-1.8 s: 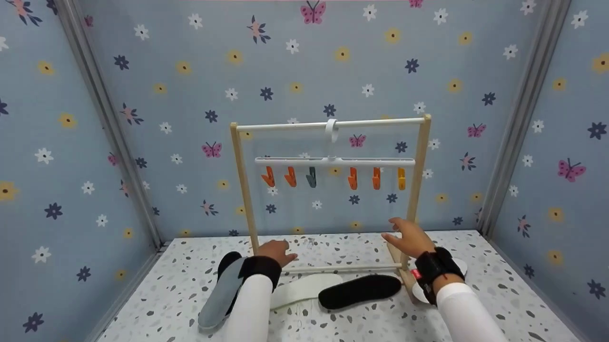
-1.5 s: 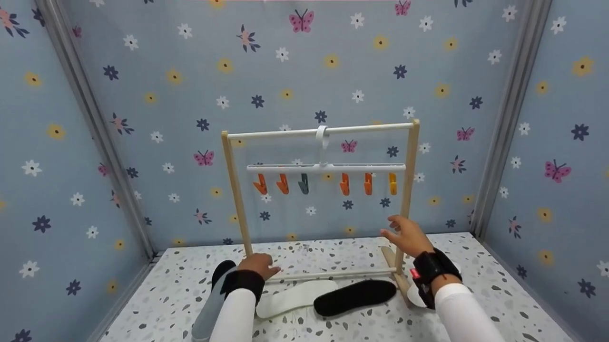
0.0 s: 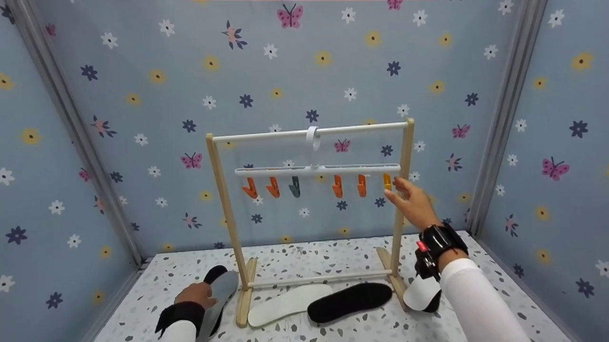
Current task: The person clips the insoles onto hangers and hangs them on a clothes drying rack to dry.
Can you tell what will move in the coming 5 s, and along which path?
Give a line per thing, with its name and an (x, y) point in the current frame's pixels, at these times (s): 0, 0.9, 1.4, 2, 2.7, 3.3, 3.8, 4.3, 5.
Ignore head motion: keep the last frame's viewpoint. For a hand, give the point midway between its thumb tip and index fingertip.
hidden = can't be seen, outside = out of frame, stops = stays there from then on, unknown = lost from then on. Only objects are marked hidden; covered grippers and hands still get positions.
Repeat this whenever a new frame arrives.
grey insole: (221, 296) (221, 296) (219, 296) (219, 294) (203, 290) (198, 278) (224, 274) (266, 267) (330, 260)
left hand: (207, 296) (195, 306) (204, 308) (201, 304) (183, 288) (182, 280) (210, 277) (251, 268) (314, 260)

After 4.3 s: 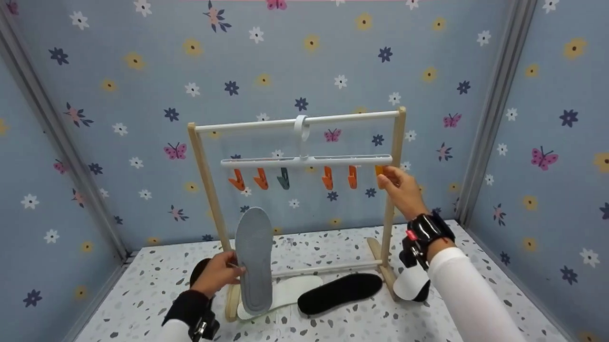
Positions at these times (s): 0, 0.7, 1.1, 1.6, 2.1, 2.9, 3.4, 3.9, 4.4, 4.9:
grey insole: (254, 260) (319, 252) (341, 246) (353, 246) (363, 245) (368, 238) (371, 233) (370, 231) (370, 230) (369, 222)
left hand: (239, 261) (303, 252) (323, 246) (335, 246) (343, 245) (349, 239) (352, 236) (352, 234) (353, 233) (346, 234)

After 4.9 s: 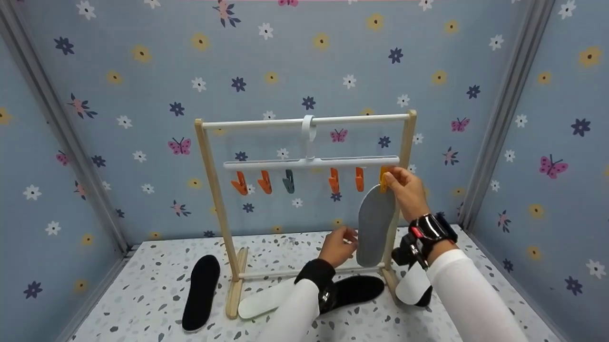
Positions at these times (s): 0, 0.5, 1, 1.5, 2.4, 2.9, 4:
grey insole: (375, 226) (362, 226) stops
left hand: (350, 236) (333, 237) (304, 243) (274, 252) (219, 266) (204, 271) (187, 293)
right hand: (378, 167) (378, 167) (376, 167) (376, 170) (380, 171) (366, 173) (344, 176)

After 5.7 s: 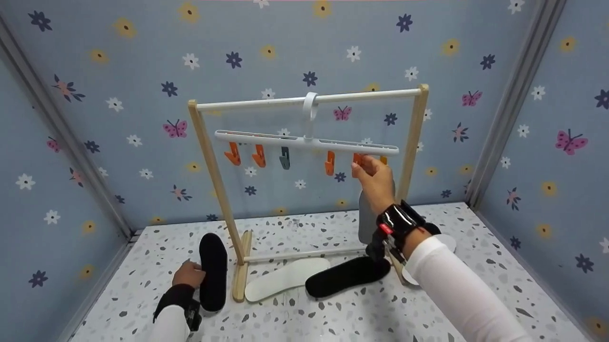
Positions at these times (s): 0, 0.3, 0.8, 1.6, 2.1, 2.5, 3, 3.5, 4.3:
black insole: (213, 272) (210, 269) (206, 267) (208, 271) (213, 274) (226, 273) (255, 263) (292, 258) (328, 247)
left hand: (195, 266) (192, 262) (188, 260) (191, 263) (201, 263) (214, 262) (238, 255) (270, 249) (307, 240)

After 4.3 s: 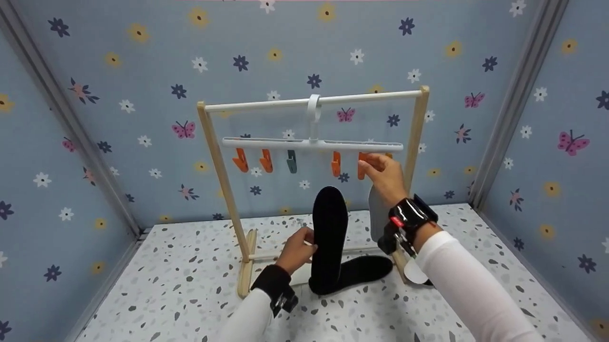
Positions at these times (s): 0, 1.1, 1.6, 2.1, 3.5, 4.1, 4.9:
black insole: (328, 238) (355, 232) (359, 234) (359, 234) (359, 230) (355, 230) (337, 211)
left hand: (311, 238) (336, 232) (338, 233) (338, 233) (341, 224) (339, 224) (335, 220)

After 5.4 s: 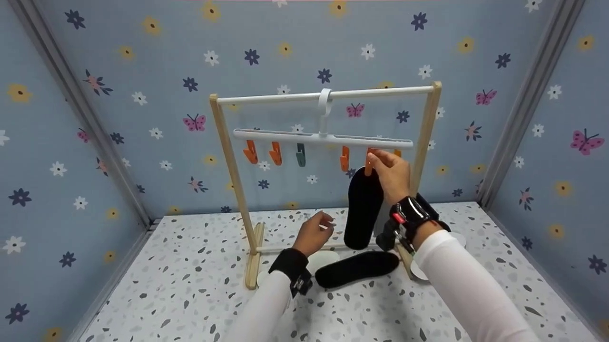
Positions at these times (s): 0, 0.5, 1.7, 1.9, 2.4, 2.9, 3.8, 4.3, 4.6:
white insole: (318, 260) (318, 260) (318, 260) (318, 260) (318, 260) (298, 261) stops
left hand: (326, 220) (315, 230) (290, 250) (289, 254) (288, 260) (284, 257) (282, 260) (284, 256) (281, 251)
right hand: (362, 149) (363, 150) (358, 153) (349, 153) (341, 148) (337, 144) stops

